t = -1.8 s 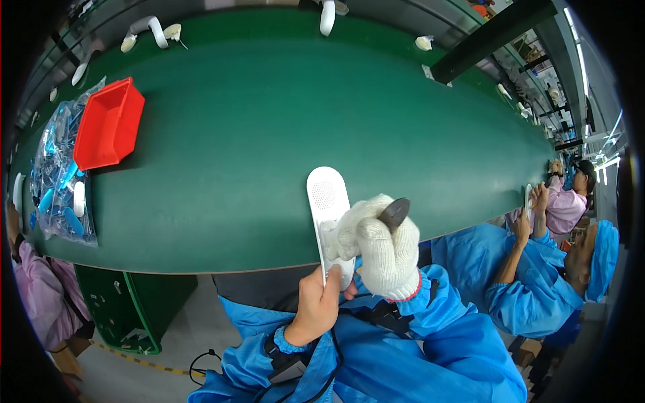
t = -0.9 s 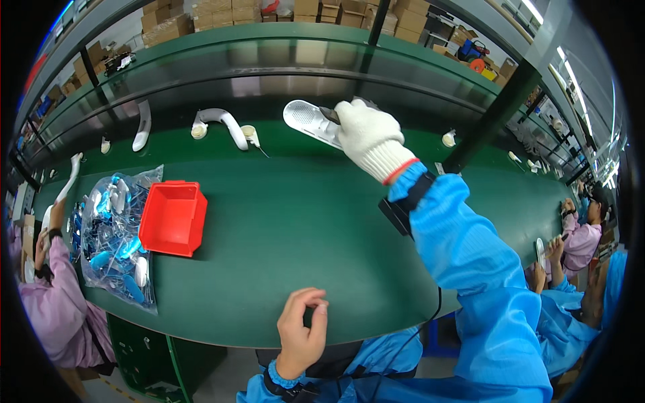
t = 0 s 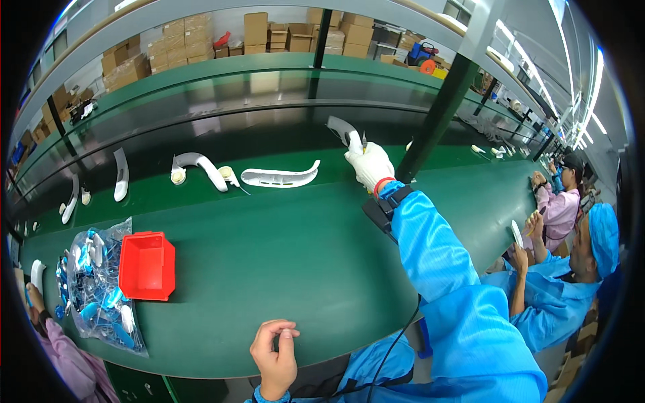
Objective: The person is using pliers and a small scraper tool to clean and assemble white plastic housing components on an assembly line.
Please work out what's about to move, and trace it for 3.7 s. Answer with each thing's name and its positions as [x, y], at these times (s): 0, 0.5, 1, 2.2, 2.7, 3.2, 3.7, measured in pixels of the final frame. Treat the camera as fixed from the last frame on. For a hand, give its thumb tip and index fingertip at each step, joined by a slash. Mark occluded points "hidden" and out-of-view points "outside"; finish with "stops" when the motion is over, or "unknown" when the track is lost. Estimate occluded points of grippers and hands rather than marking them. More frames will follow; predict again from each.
white perforated plastic housing: [204, 165] [204, 165] [219, 163] [332, 356] stops
yellow-handled pliers: [364, 143] [373, 153] hidden [370, 268] [357, 309] [342, 290] [340, 292]
left hand: [283, 330]/[289, 326] [280, 328]/[284, 326] [284, 329]/[288, 325] [316, 354]/[362, 352] [323, 352]/[363, 355] stops
right hand: [350, 154]/[359, 156] [364, 166]/[376, 164] [241, 182]/[253, 171] [359, 276]/[345, 274] [340, 315]/[326, 322] [331, 296]/[322, 313] [323, 296]/[318, 310]

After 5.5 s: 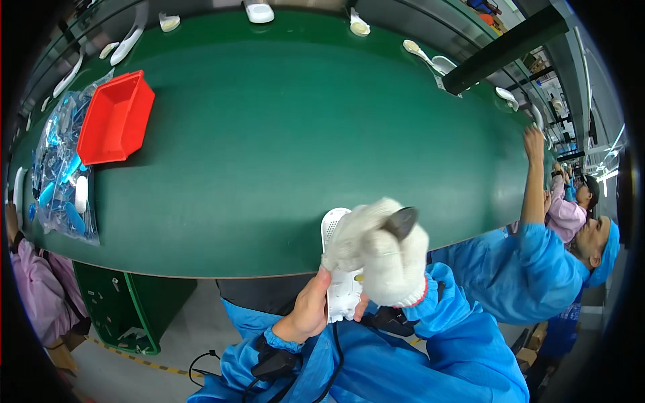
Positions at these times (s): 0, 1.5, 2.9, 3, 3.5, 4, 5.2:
white perforated plastic housing: [342, 274] [345, 230] [339, 228] [347, 230] [347, 229] [267, 184] [369, 37]
white perforated plastic housing: [127, 44] [127, 44] [127, 44] [127, 44] [127, 44] [127, 44] outside
yellow-handled pliers: [398, 226] [410, 203] [397, 202] [442, 217] [425, 226] [357, 224] [268, 15]
left hand: [319, 261]/[366, 268] [349, 274]/[363, 274] [347, 275]/[360, 277] [348, 273]/[361, 275] [347, 270]/[361, 275] [312, 249]/[315, 219] [258, 225]/[266, 217]
right hand: [350, 233]/[336, 233] [387, 203]/[370, 213] [383, 198]/[371, 217] [417, 215]/[394, 230] [394, 233]/[381, 229] [323, 238]/[330, 202] [270, 32]/[277, 14]

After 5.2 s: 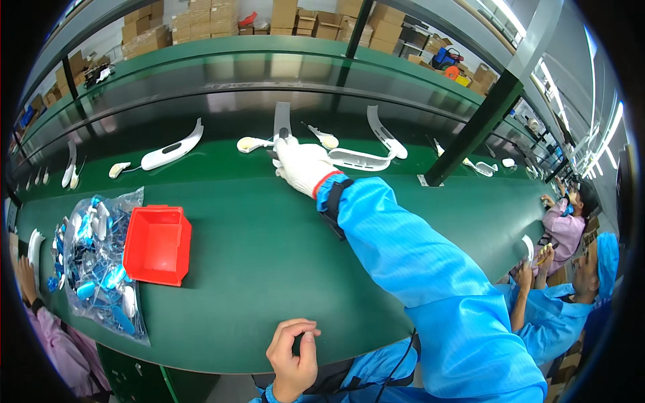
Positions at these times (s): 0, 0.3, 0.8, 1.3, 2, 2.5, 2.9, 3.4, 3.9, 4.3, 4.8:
white perforated plastic housing: [282, 129] [291, 128] [365, 254] [357, 353] [359, 355] [363, 356] [366, 354] stops
yellow-handled pliers: [278, 147] [294, 133] [395, 174] [388, 264] [383, 298] [378, 294] [377, 284] [392, 288] [400, 309] [411, 290] [401, 284]
left hand: [305, 333]/[312, 327] [305, 331]/[310, 321] [296, 326]/[297, 308] [332, 349]/[379, 354] [338, 347]/[379, 353] [344, 348]/[385, 357] [344, 347]/[384, 356] [345, 348]/[383, 354] [344, 346]/[381, 341] [350, 350]/[387, 352] [350, 352]/[387, 352]
right hand: [282, 165]/[285, 146] [288, 147]/[294, 142] [379, 193]/[374, 185] [376, 268]/[365, 276] [370, 304]/[359, 320] [361, 300]/[352, 311] [363, 289]/[353, 306] [372, 296]/[360, 310] [374, 320]/[364, 322] [395, 296]/[381, 310] [382, 287]/[371, 302]

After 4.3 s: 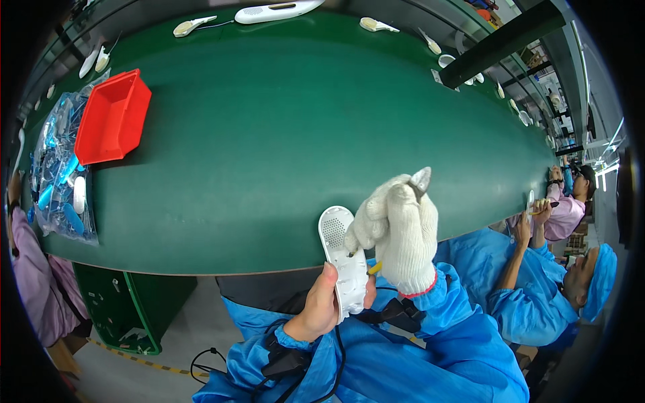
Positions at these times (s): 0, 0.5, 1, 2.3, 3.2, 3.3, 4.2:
white perforated plastic housing: [345, 262] [345, 263] [342, 261] [334, 225] stops
yellow-handled pliers: [417, 186] [403, 176] [406, 203] [400, 200] [405, 189] [398, 190] [398, 216]
left hand: [324, 259]/[369, 272] [323, 262]/[370, 271] [316, 255]/[366, 268] [342, 267]/[359, 272] [338, 267]/[353, 275] stops
right hand: [394, 189]/[371, 206] [378, 173]/[359, 193] [383, 200]/[366, 219] [377, 202]/[360, 210] [382, 196]/[363, 211] [376, 198]/[359, 215] [370, 219]/[357, 223]

